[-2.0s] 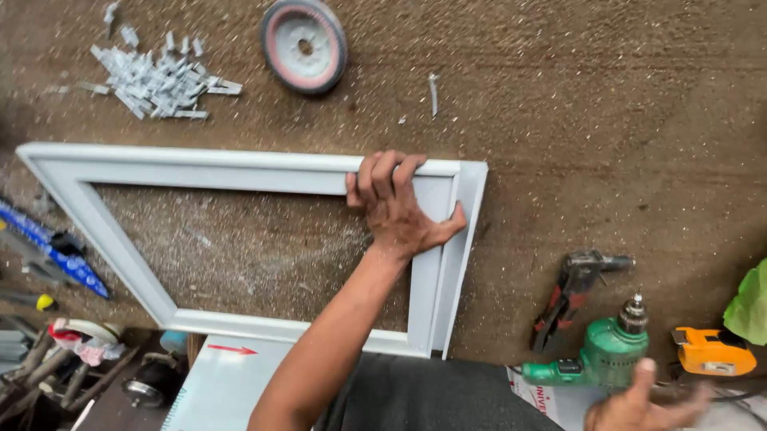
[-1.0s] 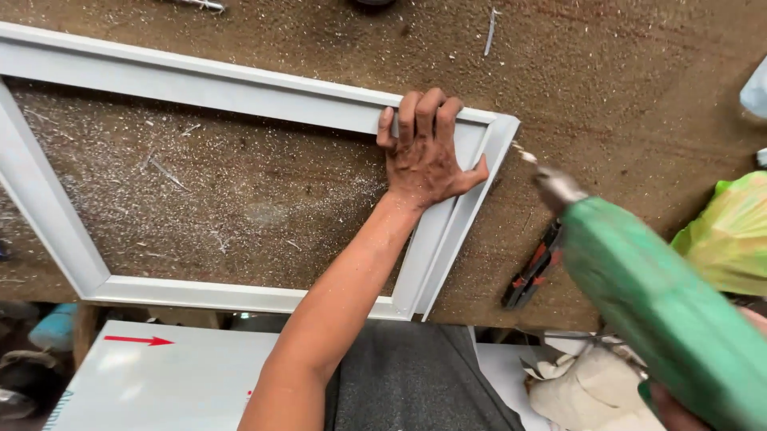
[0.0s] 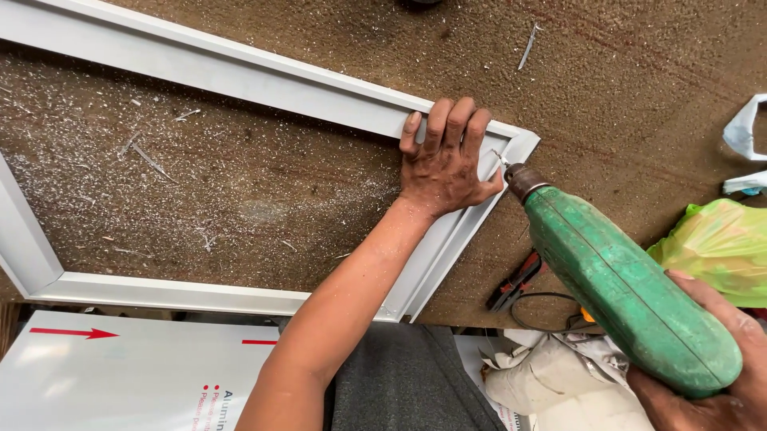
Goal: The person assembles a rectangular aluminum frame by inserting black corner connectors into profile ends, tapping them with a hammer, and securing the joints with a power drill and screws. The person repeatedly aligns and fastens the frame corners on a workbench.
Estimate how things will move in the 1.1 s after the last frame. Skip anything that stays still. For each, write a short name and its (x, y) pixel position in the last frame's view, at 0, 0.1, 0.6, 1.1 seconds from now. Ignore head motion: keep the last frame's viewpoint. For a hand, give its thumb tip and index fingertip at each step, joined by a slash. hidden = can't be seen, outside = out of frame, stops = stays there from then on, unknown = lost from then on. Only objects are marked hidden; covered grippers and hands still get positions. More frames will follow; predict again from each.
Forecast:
green power drill: (618, 281) (601, 281) (548, 219) (494, 157)
left hand: (496, 164)/(481, 112) (497, 168)/(481, 112) (433, 145)/(406, 83) (339, 69)/outside
right hand: (628, 352)/(680, 271) (613, 355)/(660, 263) (437, 238)/(398, 138) (444, 135)/(417, 112)

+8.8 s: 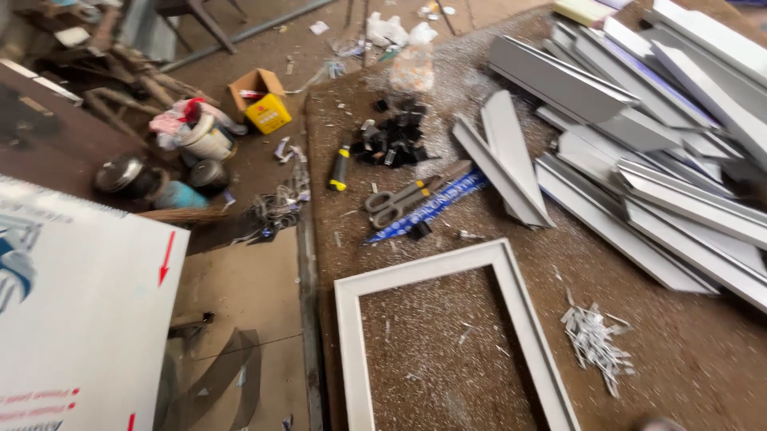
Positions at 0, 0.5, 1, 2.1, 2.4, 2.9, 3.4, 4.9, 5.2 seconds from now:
right hand: (613, 415)/(635, 352) outside outside outside outside outside outside outside outside

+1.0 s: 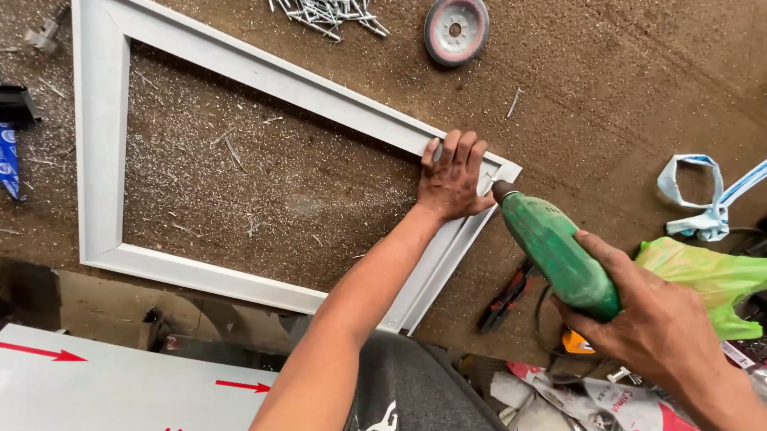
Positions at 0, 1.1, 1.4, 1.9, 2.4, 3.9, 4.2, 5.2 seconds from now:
green power drill: (556, 251) (565, 245) (563, 246) (557, 231) (668, 262) (594, 276) (588, 260) (575, 246)
right hand: (564, 312)/(578, 236) (575, 308)/(600, 233) (568, 307)/(594, 232) (564, 287)/(586, 214) (686, 299)/(706, 289) (600, 332)/(639, 273) (593, 312)/(628, 252) (585, 306)/(614, 218)

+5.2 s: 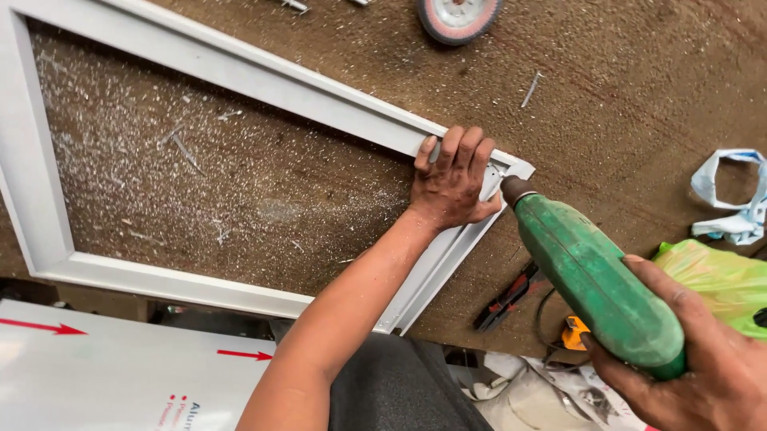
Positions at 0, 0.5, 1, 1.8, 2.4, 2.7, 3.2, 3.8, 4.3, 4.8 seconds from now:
green power drill: (596, 278) (595, 274) (577, 264) (696, 88) stops
black and red hand rivet gun: (511, 296) (511, 296) (511, 296) (511, 296) (490, 343) (395, 317) (125, 321) (57, 346) outside outside
silver blind rivet: hidden hidden hidden hidden hidden hidden hidden (299, 112) (258, 419) outside
left hand: (494, 190)/(485, 142) (496, 195)/(486, 141) (495, 193)/(486, 142) (497, 200)/(489, 147) (460, 395)/(454, 369) (375, 388)/(363, 368) (155, 357)/(144, 364) (95, 378)/(99, 374) outside outside
right hand: (601, 347)/(646, 248) (597, 338)/(647, 250) (589, 334)/(624, 250) (688, 191)/(679, 191) (491, 362)/(479, 320) (426, 326)/(416, 309) outside (295, 120)/(303, 110) outside/(269, 412) outside

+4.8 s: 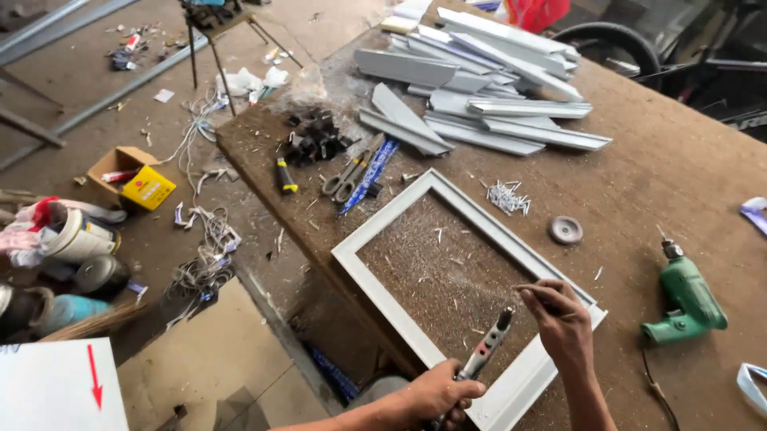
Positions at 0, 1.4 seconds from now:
black and red hand rivet gun: (483, 351) (471, 318)
left hand: (486, 386)/(471, 379) (470, 349)/(460, 346)
right hand: (524, 298)/(521, 288) (497, 282)/(494, 277)

